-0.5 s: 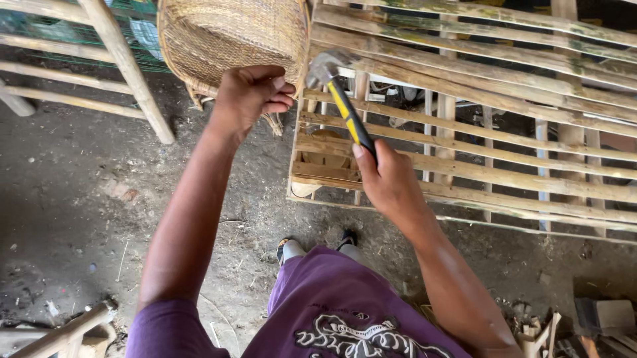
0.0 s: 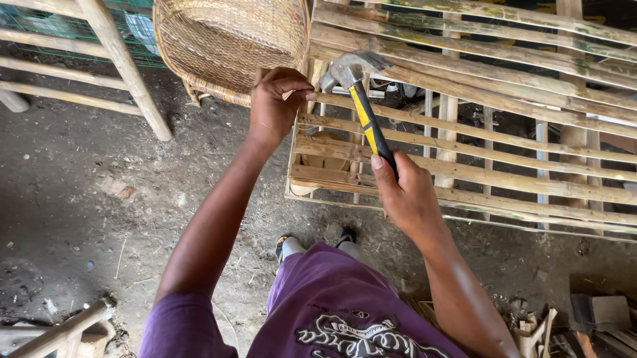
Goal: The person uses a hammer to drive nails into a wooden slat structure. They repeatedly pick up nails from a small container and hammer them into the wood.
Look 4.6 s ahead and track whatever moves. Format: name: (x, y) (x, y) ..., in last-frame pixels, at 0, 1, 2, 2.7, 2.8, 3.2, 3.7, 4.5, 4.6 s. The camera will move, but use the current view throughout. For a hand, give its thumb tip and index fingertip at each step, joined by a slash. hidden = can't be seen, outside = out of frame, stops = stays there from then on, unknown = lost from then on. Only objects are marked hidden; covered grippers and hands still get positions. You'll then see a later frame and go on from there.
claw hammer with yellow and black handle: (365, 113) (356, 110) (426, 62) (492, 102) (533, 137) outside outside outside outside
left hand: (312, 94)/(310, 87) (364, 134)/(347, 105) (379, 144)/(359, 92) (422, 165)/(423, 132) (467, 187)/(477, 160) (597, 225)/(588, 221) outside outside outside
right hand: (374, 161)/(383, 181) (366, 159)/(371, 173) (409, 124)/(389, 124) (480, 160)/(467, 179) (517, 187)/(500, 202) (609, 244)/(579, 255) outside outside outside

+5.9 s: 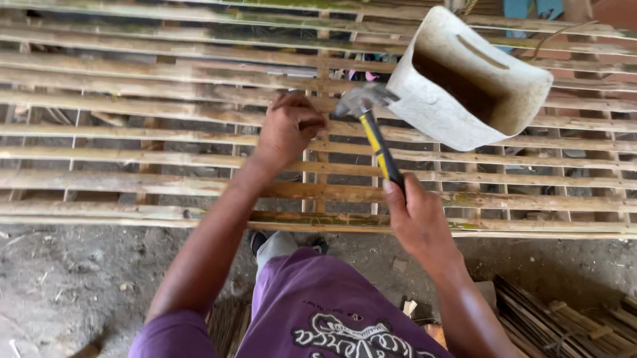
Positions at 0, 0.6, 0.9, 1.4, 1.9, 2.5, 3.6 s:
claw hammer with yellow and black handle: (377, 142) (412, 142) (368, 128) (476, 116) (486, 131) (533, 111) (281, 153)
left hand: (315, 126)/(320, 115) (301, 133)/(304, 124) (300, 132)/(302, 126) (302, 135)/(304, 127) (356, 73)/(366, 66) (450, 98)/(450, 96) (216, 124)/(220, 130)
right hand: (387, 184)/(391, 192) (417, 198)/(411, 206) (387, 172)/(398, 190) (428, 168)/(417, 175) (474, 178)/(454, 188) (498, 148)/(475, 151) (304, 191)/(314, 198)

